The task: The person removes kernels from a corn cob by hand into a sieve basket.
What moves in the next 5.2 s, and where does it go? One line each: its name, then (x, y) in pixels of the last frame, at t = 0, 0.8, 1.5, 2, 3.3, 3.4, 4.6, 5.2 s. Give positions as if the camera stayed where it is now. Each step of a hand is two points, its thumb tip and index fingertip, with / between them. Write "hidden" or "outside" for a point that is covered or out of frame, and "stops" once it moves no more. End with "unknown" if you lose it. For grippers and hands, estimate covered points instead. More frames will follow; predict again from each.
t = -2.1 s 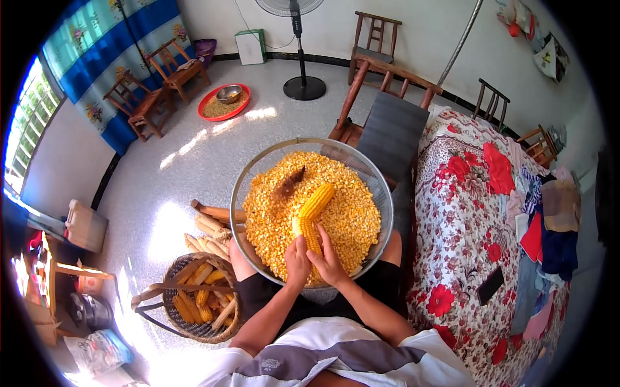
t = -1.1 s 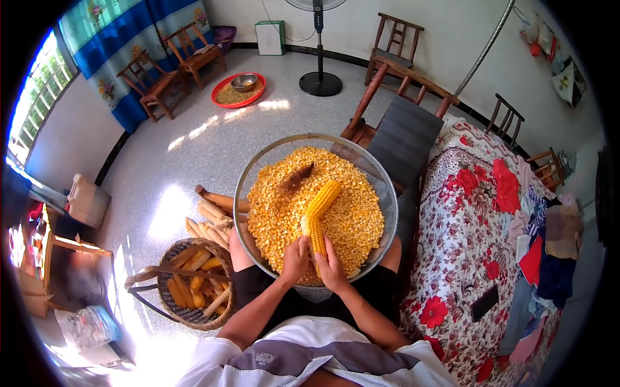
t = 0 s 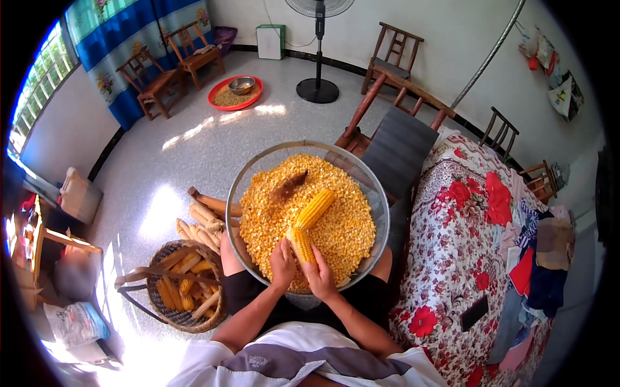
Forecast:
left hand: (285, 241)/(291, 248) (278, 234)/(288, 247) (277, 230)/(288, 244) (279, 230)/(289, 244) (280, 234)/(287, 245) (278, 233)/(286, 247) (280, 232)/(290, 242) (285, 236)/(289, 239)

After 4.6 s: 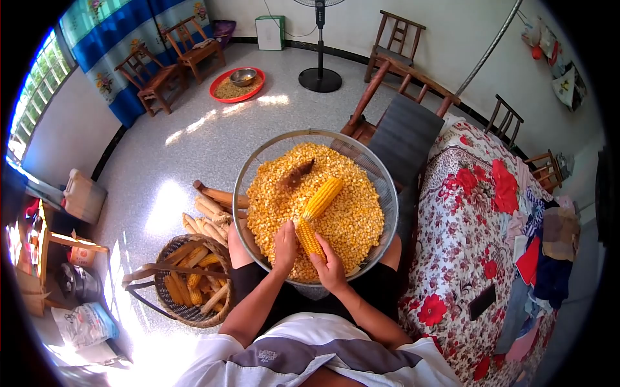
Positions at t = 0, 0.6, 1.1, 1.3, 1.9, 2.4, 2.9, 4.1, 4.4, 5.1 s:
partly shelled yellow corn cob: (310, 242) (312, 243) (311, 241) (312, 242) (313, 239) (314, 237) (318, 234) (322, 233) (330, 229) (330, 226)
left hand: (289, 222)/(298, 231) (293, 226)/(297, 229) (300, 229)/(302, 224) (299, 229)/(300, 223) (305, 233)/(304, 224) (303, 232)/(301, 222) (314, 236)/(313, 242) (313, 236)/(315, 236) (322, 239)/(322, 230) (323, 241)/(320, 227)
right hand: (313, 254)/(318, 235) (316, 252)/(319, 234) (315, 251)/(320, 233) (316, 249)/(320, 232) (317, 248)/(321, 231) (321, 246)/(323, 230) (323, 244)/(322, 232) (331, 238)/(322, 233) (340, 238)/(329, 234) (342, 232)/(329, 227)

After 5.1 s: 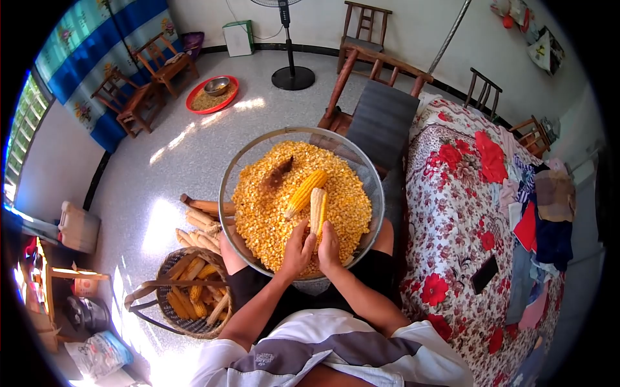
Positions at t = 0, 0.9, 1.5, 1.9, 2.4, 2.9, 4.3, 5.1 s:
partly shelled yellow corn cob: (317, 220) (303, 227) (294, 236) (293, 236) (295, 233) (293, 231) (300, 227) (303, 226)
left hand: (311, 236)/(307, 222) (289, 226)/(289, 218) (277, 222)/(286, 231) (274, 225)/(286, 230) (288, 224)/(287, 219) (280, 225)/(288, 221) (286, 226)/(289, 222) (298, 229)/(299, 223)
right hand: (329, 224)/(316, 221) (311, 234)/(310, 222) (296, 247)/(300, 225) unknown

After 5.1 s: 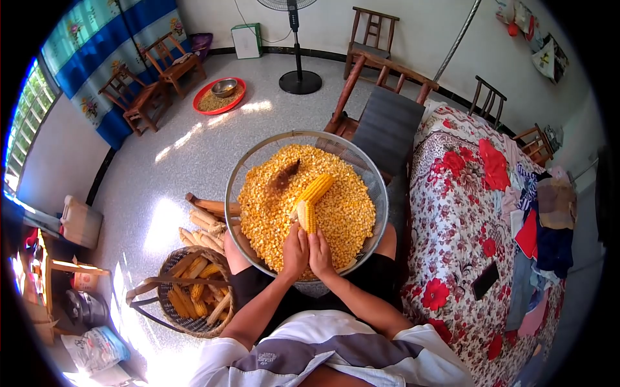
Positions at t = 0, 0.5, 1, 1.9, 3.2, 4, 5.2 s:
partly shelled yellow corn cob: (308, 228) (313, 228) (316, 221) (324, 224) (326, 230) (325, 228) (329, 231)
left hand: (303, 231)/(304, 225) (301, 231)/(304, 224) (315, 234)/(309, 219) (316, 234)/(319, 223) (315, 236)/(326, 238) (317, 236)/(320, 245) (323, 240)/(323, 250)
right hand: (313, 234)/(308, 224) (321, 232)/(312, 227) (324, 231)/(316, 221) (332, 217)/(319, 215) (349, 200)/(337, 192) (337, 204)/(336, 206) (346, 203)/(337, 210)

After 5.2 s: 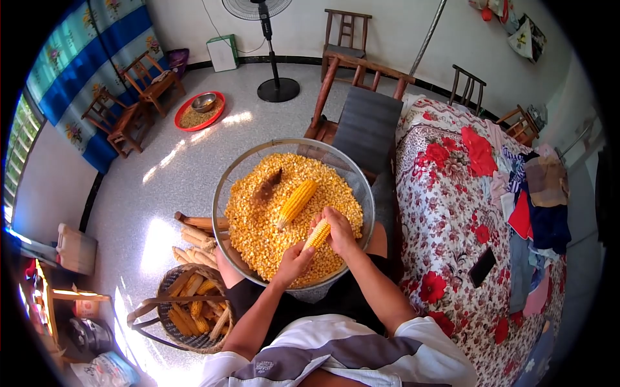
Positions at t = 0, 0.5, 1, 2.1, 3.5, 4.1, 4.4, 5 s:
left hand: (312, 247)/(312, 256) (313, 248)/(314, 255) (306, 243)/(312, 252) (301, 240)/(309, 252) (310, 245)/(313, 253) (314, 246)/(315, 250) (304, 242)/(313, 246) (303, 242)/(307, 238)
right hand: (330, 207)/(322, 215) (327, 213)/(323, 217) (331, 211)/(324, 214) (326, 215)/(321, 201) (316, 222)/(318, 214) (309, 228)/(317, 213) (311, 234)/(326, 209) (311, 225)/(321, 210)

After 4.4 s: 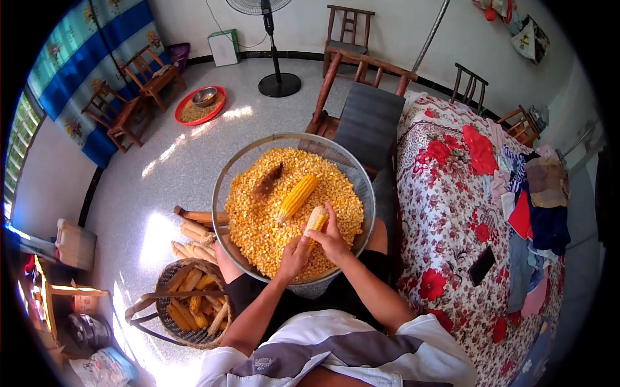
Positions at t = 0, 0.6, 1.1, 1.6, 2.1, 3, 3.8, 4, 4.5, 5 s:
left hand: (304, 238)/(313, 241) (303, 237)/(307, 233) (303, 237)/(306, 243) (309, 241)/(310, 234) (312, 241)/(317, 239) (313, 242)/(317, 246) (314, 243)/(316, 250) (312, 242)/(317, 248) (317, 246)/(318, 250) (318, 246)/(320, 248)
right hand: (311, 229)/(327, 204) (311, 220)/(321, 206) (315, 220)/(320, 207) (323, 215)/(327, 205) (325, 213)/(327, 205) (327, 212)/(326, 204) (320, 218)/(324, 207) (321, 216)/(326, 204) (316, 221)/(325, 206) (313, 226)/(327, 205)

